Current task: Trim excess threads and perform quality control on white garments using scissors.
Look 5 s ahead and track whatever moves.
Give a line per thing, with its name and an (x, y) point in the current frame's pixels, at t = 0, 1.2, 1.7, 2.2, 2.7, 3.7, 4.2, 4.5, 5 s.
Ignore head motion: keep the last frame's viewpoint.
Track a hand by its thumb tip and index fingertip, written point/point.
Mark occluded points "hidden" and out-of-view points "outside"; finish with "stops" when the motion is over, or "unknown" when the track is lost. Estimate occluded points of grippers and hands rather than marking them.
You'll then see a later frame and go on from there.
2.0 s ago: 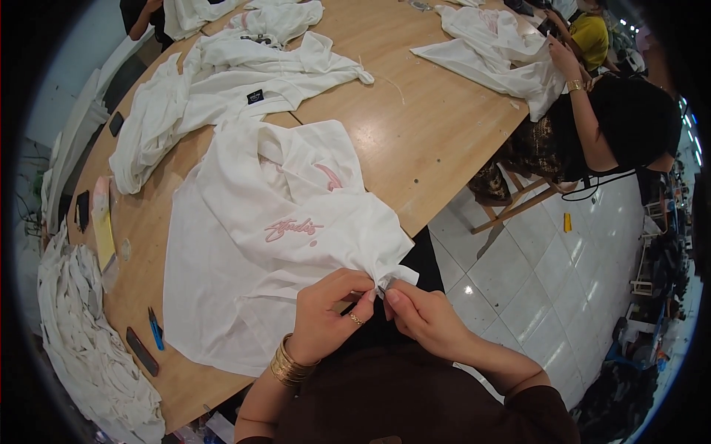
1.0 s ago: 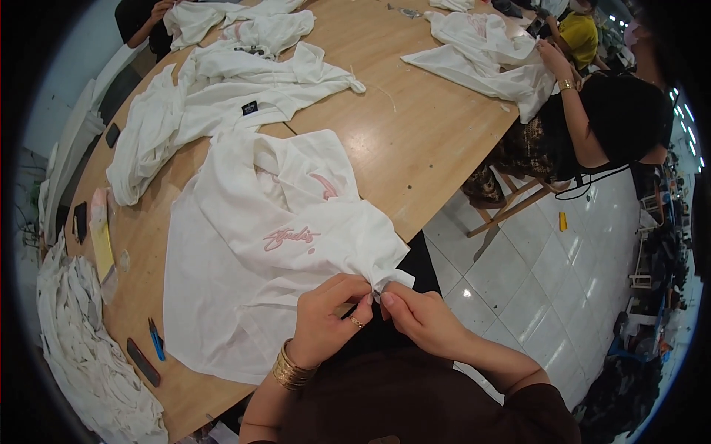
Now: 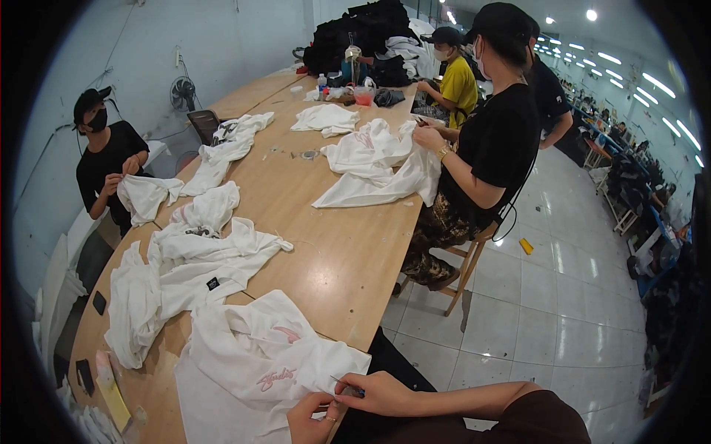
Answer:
white shirt with pink embroidery: (264, 375) (267, 365) (267, 365) (268, 363) (237, 360) (263, 364) (264, 365) (264, 359) (268, 358)
blue-handled thread snips: (350, 387) (339, 388) (342, 392) (351, 378) (223, 335) (326, 384) (328, 385) (312, 396) (312, 392)
left hand: (336, 404)/(334, 398) (325, 397)/(321, 393) (328, 399)/(324, 396) (314, 404)/(312, 398) (243, 414)/(241, 418) (317, 403)/(314, 401) (315, 407)/(313, 405) (312, 407)/(309, 406) (307, 407)/(304, 405)
right hand: (338, 400)/(339, 389) (329, 396)/(331, 384) (334, 400)/(338, 391) (345, 388)/(341, 372) (222, 339)/(207, 323) (320, 398)/(323, 393) (320, 403)/(323, 398) stops

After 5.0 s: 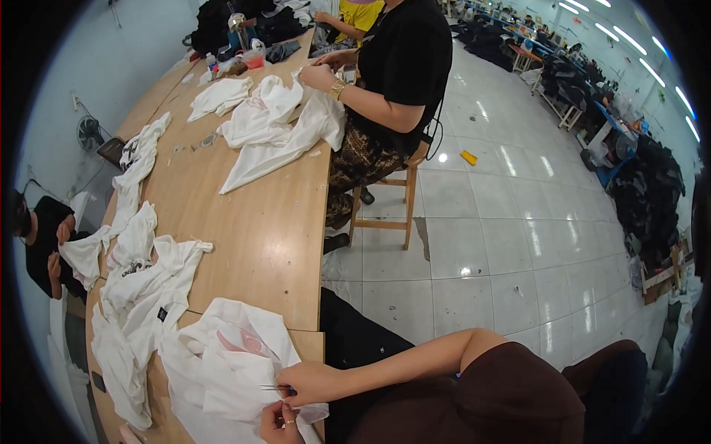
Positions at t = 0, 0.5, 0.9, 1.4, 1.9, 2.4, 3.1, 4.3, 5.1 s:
white shirt with pink embroidery: (228, 372) (229, 373) (227, 375) (229, 366) (226, 358) (228, 388) (231, 406) (228, 409) (225, 416)
blue-handled thread snips: (281, 390) (282, 395) (281, 395) (278, 400) (271, 389) (294, 389) (312, 399) (304, 406) (301, 411)
left hand: (284, 406)/(282, 404) (286, 406)/(284, 403) (287, 405)/(285, 403) (285, 407)/(282, 403) (274, 404)/(273, 402) (284, 409)/(284, 408) (292, 407)/(287, 405) (289, 412)/(282, 410) (290, 420)/(282, 420)
right hand: (289, 401)/(292, 393) (293, 401)/(291, 395) (295, 402)/(292, 392) (290, 407)/(286, 394) (281, 401)/(281, 391) (289, 404)/(292, 396) (311, 408)/(319, 403) (298, 410)/(309, 402) (293, 406)/(311, 414)

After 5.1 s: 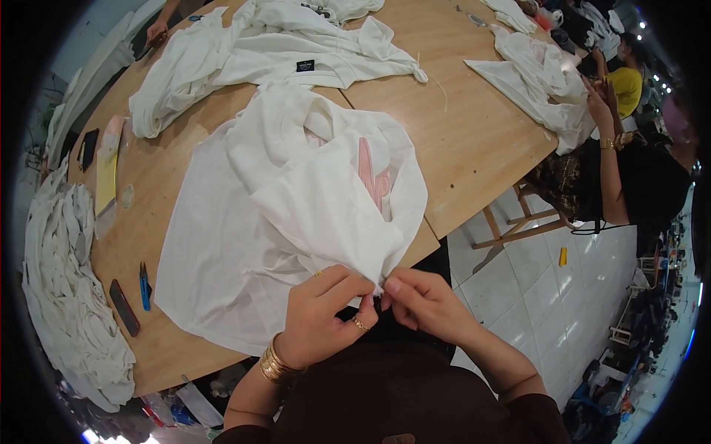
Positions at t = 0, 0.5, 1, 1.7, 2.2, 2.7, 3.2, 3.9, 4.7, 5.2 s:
blue-handled thread snips: (386, 295) (382, 293) (380, 292) (383, 294) (382, 293) (383, 294) (382, 294) (382, 294) (388, 287) (410, 279)
right hand: (389, 285)/(386, 306) (386, 294)/(386, 318) (381, 291)/(386, 316) (388, 295)/(391, 324) (384, 293)/(389, 319) (385, 294)/(391, 316) (382, 295)/(391, 317) (384, 292)/(392, 319) (387, 286)/(394, 309) (384, 287)/(390, 276)

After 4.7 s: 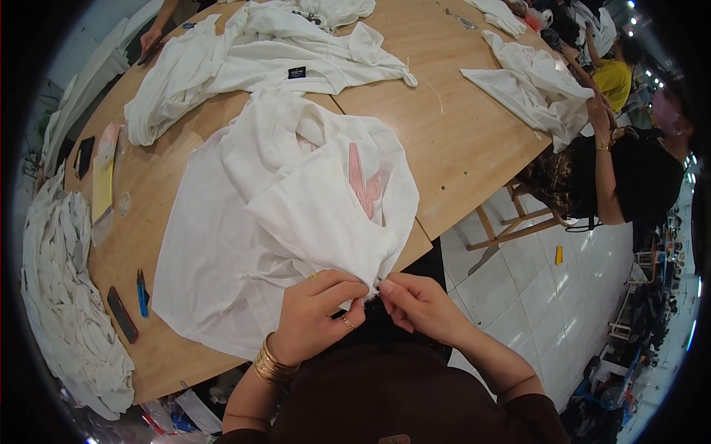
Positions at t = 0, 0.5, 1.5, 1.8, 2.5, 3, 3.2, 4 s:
blue-handled thread snips: (381, 289) (403, 280) (405, 304) (390, 312) (380, 303) (391, 290) (382, 302) (413, 269)
right hand: (381, 287)/(388, 310) (378, 289)/(384, 278) (396, 308)/(382, 299) (383, 319)/(378, 328) (387, 303)/(375, 323) (392, 287)/(390, 317) (388, 299)/(391, 328) (387, 285)/(391, 282)

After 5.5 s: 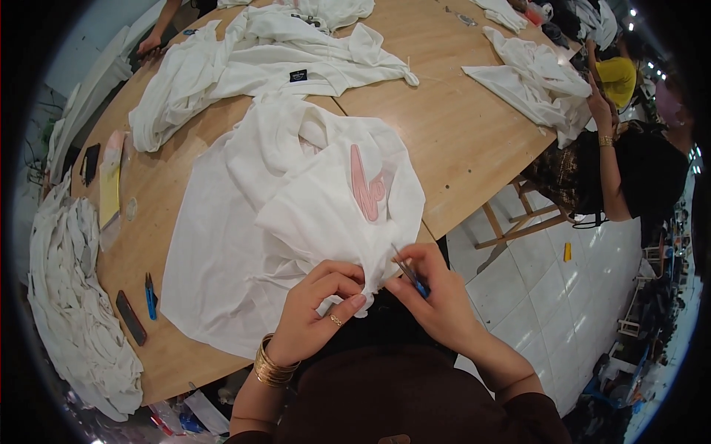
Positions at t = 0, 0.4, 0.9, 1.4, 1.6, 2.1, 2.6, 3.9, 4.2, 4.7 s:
blue-handled thread snips: (411, 274) (393, 309) (394, 310) (394, 305) (395, 305) (397, 308) (407, 312) (391, 291) (391, 291) (415, 303)
left hand: (361, 301)/(358, 297) (360, 299)/(358, 295) (362, 299)/(361, 293) (363, 301)/(363, 293) (363, 299)/(364, 291) (367, 297)/(368, 288) (373, 296)/(374, 287) stops
right hand: (389, 279)/(400, 263) (385, 316)/(391, 324) (386, 318)/(395, 323) (386, 314)/(395, 323) (384, 312)/(390, 312) (401, 294)/(392, 319) (413, 284)/(395, 320) (395, 289)/(398, 315) (393, 295)/(398, 305) (392, 302)/(394, 295)

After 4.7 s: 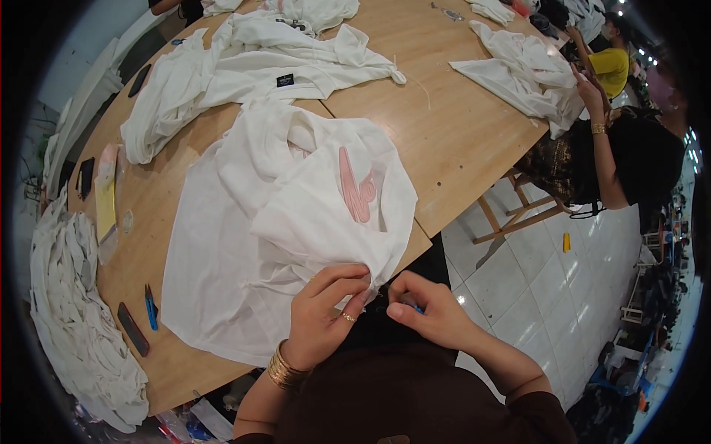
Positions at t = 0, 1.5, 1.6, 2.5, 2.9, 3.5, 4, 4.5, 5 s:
white shirt with pink embroidery: (287, 228) (256, 230) (255, 231) (278, 229) stops
blue-handled thread snips: (410, 303) (396, 266) (397, 268) (387, 300) (385, 298) (387, 297) (385, 296) (390, 304) (378, 288)
left hand: (363, 296)/(365, 285) (360, 283)/(359, 276) (357, 282)/(356, 275) (352, 292)/(350, 284) unknown
right hand: (387, 303)/(388, 296) (380, 273)/(386, 258) (380, 276)/(387, 260) (377, 311)/(386, 310) (377, 308)/(387, 304) (379, 307)/(391, 305) (381, 306)/(384, 302) (381, 295)/(384, 314) (383, 283)/(384, 311)

